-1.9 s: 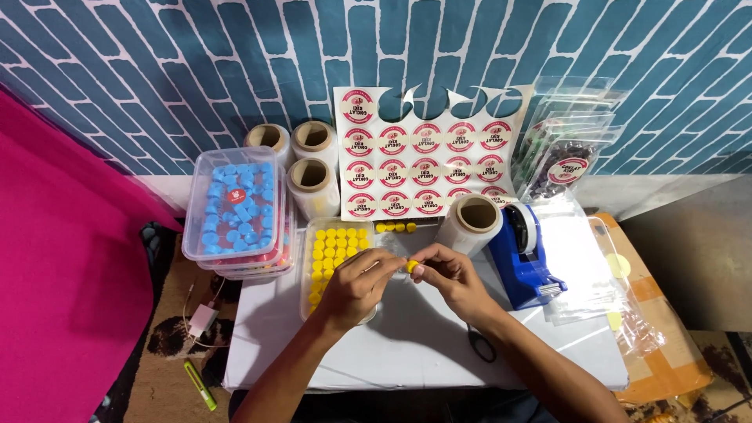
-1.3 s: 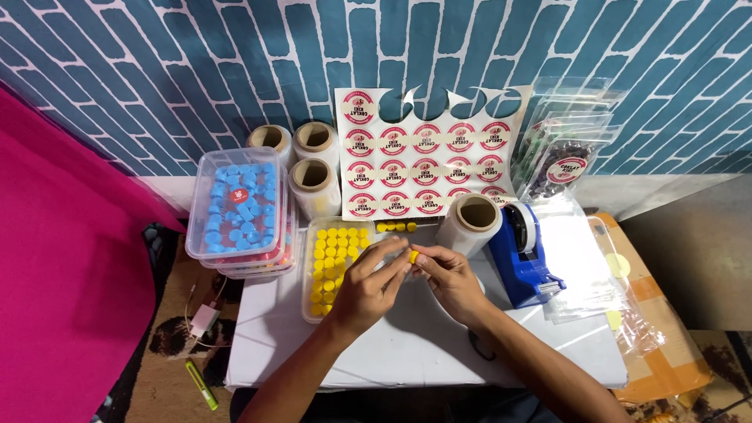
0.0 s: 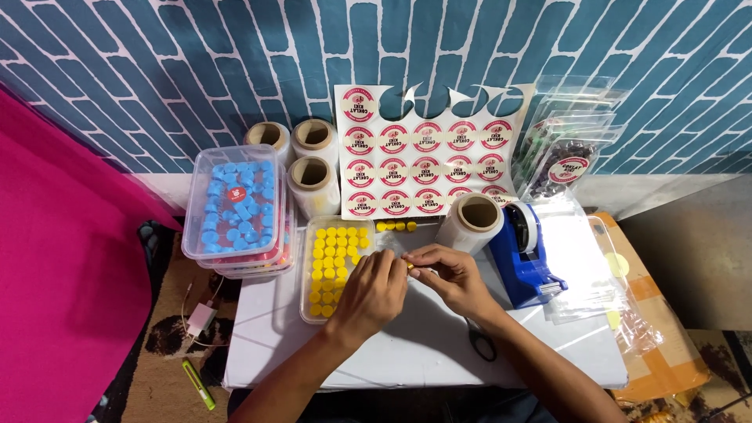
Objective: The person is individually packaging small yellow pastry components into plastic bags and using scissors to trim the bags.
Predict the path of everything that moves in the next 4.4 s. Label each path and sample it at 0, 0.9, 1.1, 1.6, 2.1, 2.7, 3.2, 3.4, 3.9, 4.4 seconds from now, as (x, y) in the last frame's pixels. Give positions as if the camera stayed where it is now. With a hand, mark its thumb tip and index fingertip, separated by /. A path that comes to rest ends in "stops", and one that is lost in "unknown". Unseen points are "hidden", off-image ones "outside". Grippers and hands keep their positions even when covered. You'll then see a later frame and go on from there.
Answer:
left hand: (407, 267)/(401, 269) (403, 277)/(402, 291) (399, 270)/(399, 286) (406, 273)/(406, 288) (402, 271)/(401, 288) (399, 266)/(399, 285) (404, 270)/(403, 289) (407, 271)/(403, 287) (402, 269)/(399, 288) (396, 256)/(397, 272)
right hand: (412, 273)/(410, 264) (411, 277)/(405, 269) (407, 279)/(403, 280) (411, 277)/(404, 270) (409, 273)/(404, 257) (408, 277)/(408, 275) (412, 273)/(412, 260) (412, 277)/(406, 264) stops

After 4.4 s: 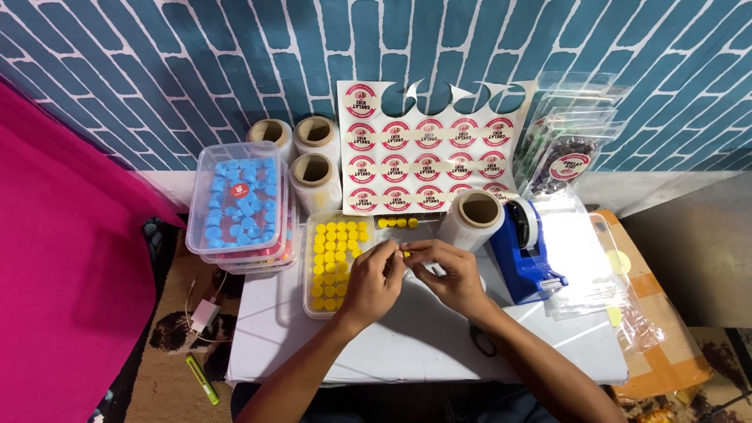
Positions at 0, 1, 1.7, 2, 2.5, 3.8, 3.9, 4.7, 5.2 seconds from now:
small yellow pastry in clear wrap: (405, 254) (410, 261) (411, 263) (408, 265) (409, 262) (407, 265) (408, 265) (390, 241) (386, 240)
black-handled scissors: (478, 335) (478, 335) (478, 335) (478, 335) (478, 335) (478, 335) (478, 335) (469, 314) (471, 323)
left hand: (397, 251)/(398, 267) (405, 262)/(402, 280) (406, 264)/(404, 281) (400, 258)/(398, 277) (399, 256)/(400, 275) (399, 256)/(402, 271) (397, 254)/(400, 273) (384, 244)/(387, 263) (378, 240)/(378, 259)
right hand: (408, 263)/(405, 261) (410, 269)/(414, 265) (415, 269)/(414, 261) (407, 275)/(410, 275) (410, 272)/(407, 261) (409, 270)/(409, 276) (411, 269)/(407, 275) (483, 333)/(499, 329) (489, 345)/(490, 350)

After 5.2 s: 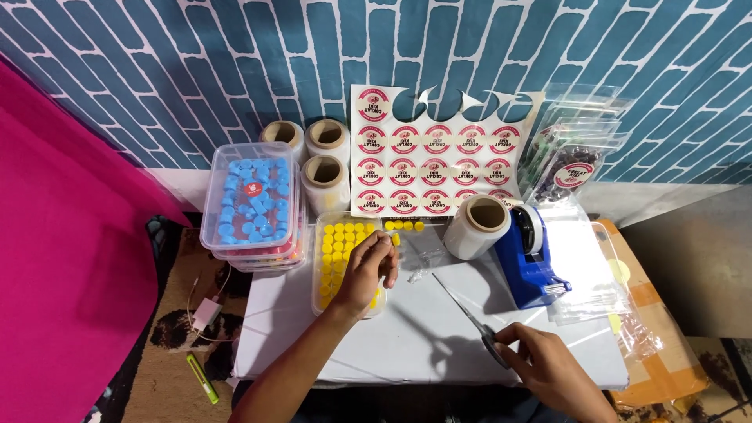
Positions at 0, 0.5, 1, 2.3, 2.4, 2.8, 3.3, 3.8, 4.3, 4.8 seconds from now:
small yellow pastry in clear wrap: (396, 240) (400, 245) (412, 253) (418, 241) (422, 227) (434, 229) stops
black-handled scissors: (477, 324) (432, 320) (422, 302) (431, 294) (435, 291) (463, 314) (476, 313) stops
left hand: (389, 239)/(388, 258) (393, 246)/(393, 263) (404, 254)/(400, 271) (402, 249)/(401, 267) (401, 248)/(401, 266) (391, 243)/(393, 259) (401, 244)/(401, 238) (391, 246)/(402, 239) (397, 249)/(402, 247) (391, 228)/(403, 208)
right hand: (495, 346)/(495, 351) (428, 349)/(438, 339) (422, 319)/(424, 330) (426, 311)/(438, 323) (431, 309)/(439, 318) (470, 337)/(483, 329) (487, 340)/(497, 333) (473, 313)/(472, 301) (429, 260)/(422, 247) (425, 249)/(423, 249)

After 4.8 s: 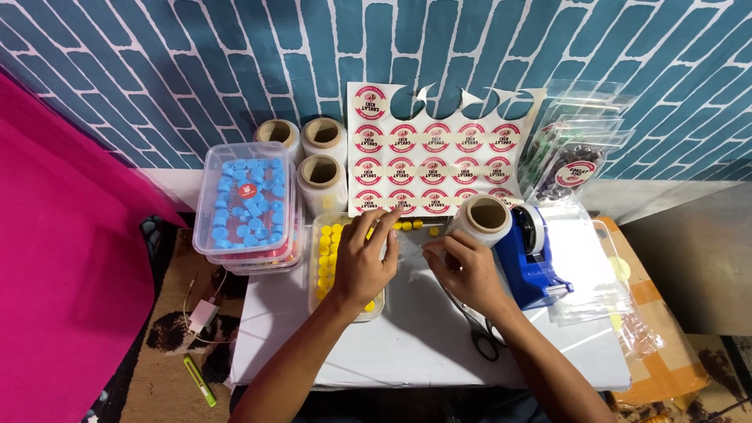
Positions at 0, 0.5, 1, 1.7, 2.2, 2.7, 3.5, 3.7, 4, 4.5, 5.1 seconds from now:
small clear plastic wrapper: (414, 248) (425, 256) (428, 256) (428, 260) (427, 258) (425, 253) (426, 252) (425, 248) (426, 255) stops
left hand: (391, 231)/(404, 211) (418, 256)/(427, 247) (413, 260)/(431, 254) (423, 269)/(429, 256) (420, 265)/(424, 255) (400, 242)/(404, 238) (396, 242)/(393, 233) (416, 259)/(406, 233) (416, 259)/(418, 245) (413, 258)/(417, 254) (415, 260)/(406, 243)
right hand: (426, 252)/(424, 252) (441, 261)/(436, 258) (440, 266)/(435, 264) (437, 263)/(434, 259) (439, 259)/(434, 255) (445, 255)/(441, 251) (449, 251)/(447, 247) (445, 252)/(443, 248) (441, 255)/(440, 251) stops

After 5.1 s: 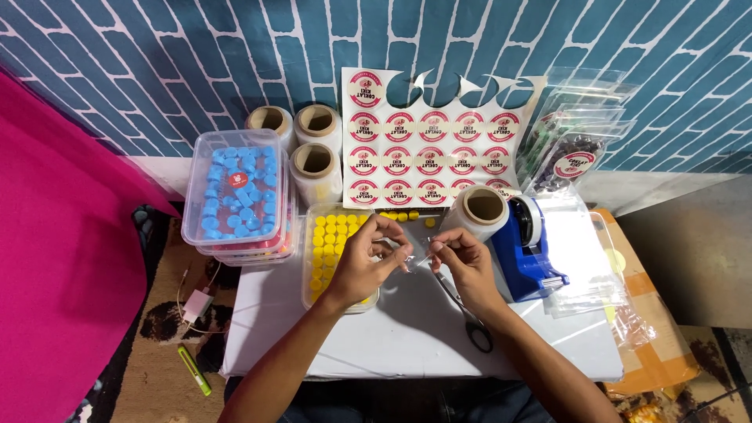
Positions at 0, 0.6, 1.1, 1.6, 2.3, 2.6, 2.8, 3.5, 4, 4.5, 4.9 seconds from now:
right hand: (433, 245)/(433, 241) (432, 253)/(421, 233) (426, 252)/(420, 252) (431, 249)/(417, 245) (431, 261)/(424, 255) (432, 261)/(425, 255) (433, 261)/(426, 254) (426, 260)/(423, 249) (426, 261)/(428, 248) (433, 254)/(420, 247) (431, 251)/(422, 261)

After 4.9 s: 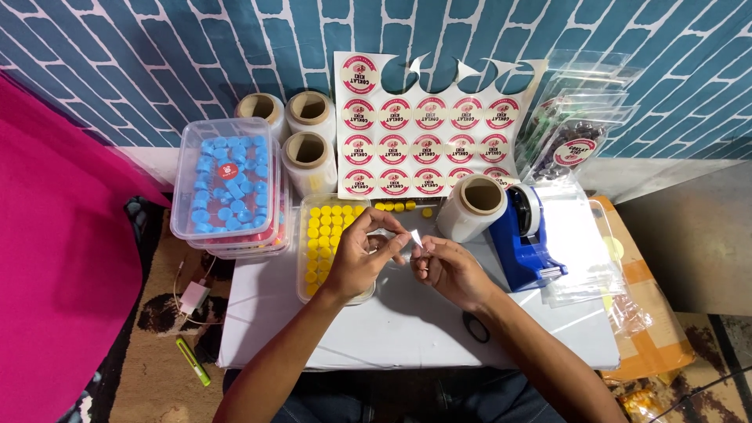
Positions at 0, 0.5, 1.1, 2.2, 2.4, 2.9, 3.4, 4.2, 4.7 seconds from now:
left hand: (405, 239)/(397, 228) (404, 239)/(396, 227) (398, 234)/(390, 224) (404, 246)/(399, 230) (406, 246)/(401, 231) (404, 244)/(397, 225) (395, 241)/(390, 216) (399, 248)/(388, 215) (399, 240)/(398, 219)
right hand: (427, 242)/(418, 253) (426, 245)/(422, 252) (442, 241)/(434, 242) (445, 227)/(407, 243) (439, 233)/(411, 243) (432, 241)/(431, 236) (446, 234)/(445, 226) (451, 231)/(450, 225) (459, 228)/(458, 221)

